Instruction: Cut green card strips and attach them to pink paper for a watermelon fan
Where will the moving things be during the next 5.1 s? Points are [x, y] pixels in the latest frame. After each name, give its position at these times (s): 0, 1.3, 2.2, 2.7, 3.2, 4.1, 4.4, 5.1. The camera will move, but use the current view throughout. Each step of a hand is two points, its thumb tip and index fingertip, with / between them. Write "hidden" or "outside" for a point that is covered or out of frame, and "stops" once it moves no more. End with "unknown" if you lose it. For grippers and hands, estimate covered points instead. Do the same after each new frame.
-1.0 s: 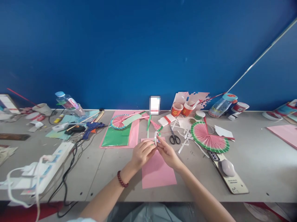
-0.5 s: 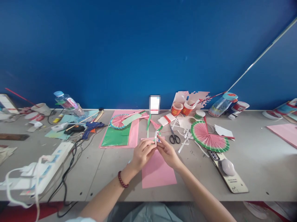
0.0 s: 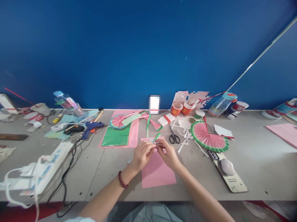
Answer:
roll of double-sided tape: [157, 144] [168, 143] [168, 143] [164, 145] [162, 128] [158, 135] stops
dark green card strip: [156, 138] [156, 138] [151, 145] [151, 135] [148, 145] stops
light green card strip: hidden hidden hidden hidden [154, 130] [150, 122] [151, 121] [151, 120]
left hand: [152, 148]/[156, 147] [145, 149]/[144, 147] [141, 144]/[145, 146] [139, 133]/[142, 130] [143, 118]/[146, 114] [150, 118]/[147, 110] [151, 120]/[149, 111] [149, 119]/[147, 107]
right hand: [158, 147]/[155, 141] [163, 141]/[163, 142] [163, 141]/[163, 142] [165, 137]/[166, 140] [164, 120]/[165, 121] [155, 126]/[155, 128] [155, 123]/[155, 125] [156, 123]/[157, 125]

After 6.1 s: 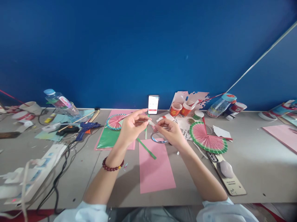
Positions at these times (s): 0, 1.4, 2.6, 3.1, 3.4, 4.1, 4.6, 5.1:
left hand: [149, 121]/[148, 110] [149, 121]/[149, 110] [150, 122]/[150, 111] [150, 121]/[150, 111] [151, 120]/[149, 111] [151, 120]/[149, 112] [152, 124]/[153, 113] [150, 123]/[154, 115]

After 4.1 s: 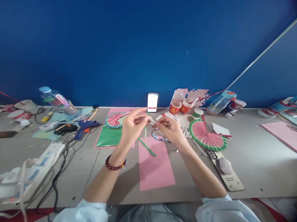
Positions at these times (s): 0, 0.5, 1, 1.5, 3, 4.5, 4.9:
left hand: [150, 117]/[148, 109] [151, 122]/[153, 111] [149, 121]/[154, 112] [149, 121]/[154, 113] [154, 121]/[151, 117] [149, 115]/[143, 110] [149, 115]/[143, 109]
right hand: [155, 123]/[157, 125] [156, 122]/[158, 125] [156, 123]/[157, 125] [157, 122]/[157, 123] [160, 120]/[161, 121] [156, 122]/[157, 123] [156, 122]/[156, 123]

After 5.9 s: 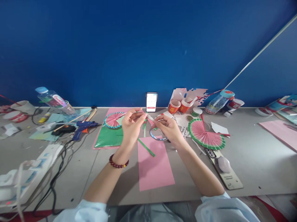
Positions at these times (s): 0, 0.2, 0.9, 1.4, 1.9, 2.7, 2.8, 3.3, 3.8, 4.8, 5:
left hand: [147, 114]/[141, 110] [147, 114]/[141, 110] [152, 116]/[150, 111] [152, 116]/[149, 111] [151, 116]/[149, 111] [150, 115]/[148, 112] [150, 114]/[148, 111] [150, 114]/[147, 112] [149, 114]/[144, 110] [152, 116]/[151, 119] [155, 119]/[155, 120]

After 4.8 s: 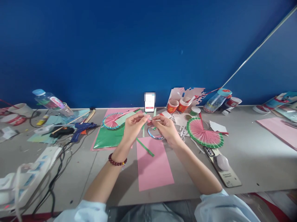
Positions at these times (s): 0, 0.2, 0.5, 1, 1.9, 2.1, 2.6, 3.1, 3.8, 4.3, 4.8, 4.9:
roll of double-sided tape: [156, 133] [157, 132] [156, 132] [155, 135] [156, 134] [156, 129] [160, 127] [162, 125] [155, 134] stops
light green card strip: [148, 116] [148, 116] [146, 116] [144, 115] [144, 115] [147, 117] [149, 123] [158, 124] [148, 114] [145, 114] stops
left hand: [149, 116]/[149, 119] [152, 119]/[153, 120] [151, 118]/[152, 120] [148, 115]/[149, 117] [148, 115]/[149, 117] [150, 118]/[150, 117] [151, 124]/[154, 122] [153, 130]/[159, 131] [152, 121]/[152, 120] [150, 118]/[151, 120] [149, 116]/[149, 118] [148, 115]/[148, 118]
right hand: [151, 120]/[152, 121] [151, 120]/[151, 121] [151, 120]/[152, 120] [150, 120]/[152, 120] [150, 120]/[150, 119] [152, 120]/[151, 117] [157, 122]/[157, 122] [159, 125]/[160, 118] [153, 121]/[154, 118] stops

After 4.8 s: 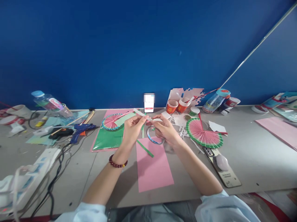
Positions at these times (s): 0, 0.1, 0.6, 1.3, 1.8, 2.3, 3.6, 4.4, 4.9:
roll of double-sided tape: [155, 135] [155, 135] [155, 136] [157, 134] [157, 133] [155, 125] [165, 124] stops
light green card strip: [142, 115] [142, 115] [141, 114] [143, 114] [143, 114] [144, 115] [144, 139] [144, 119] [145, 116]
left hand: [149, 117]/[149, 119] [147, 116]/[147, 119] [146, 115]/[147, 118] [149, 117]/[149, 120] [148, 117]/[148, 119] [147, 118]/[147, 118] [153, 129]/[153, 127] [152, 127]/[154, 127] [152, 125]/[154, 126]
right hand: [152, 120]/[153, 119] [151, 120]/[153, 119] [150, 120]/[149, 119] [151, 120]/[152, 117] [150, 119]/[150, 120] [154, 120]/[153, 115] [157, 133]/[156, 136] [155, 129]/[154, 128] [153, 128]/[153, 128]

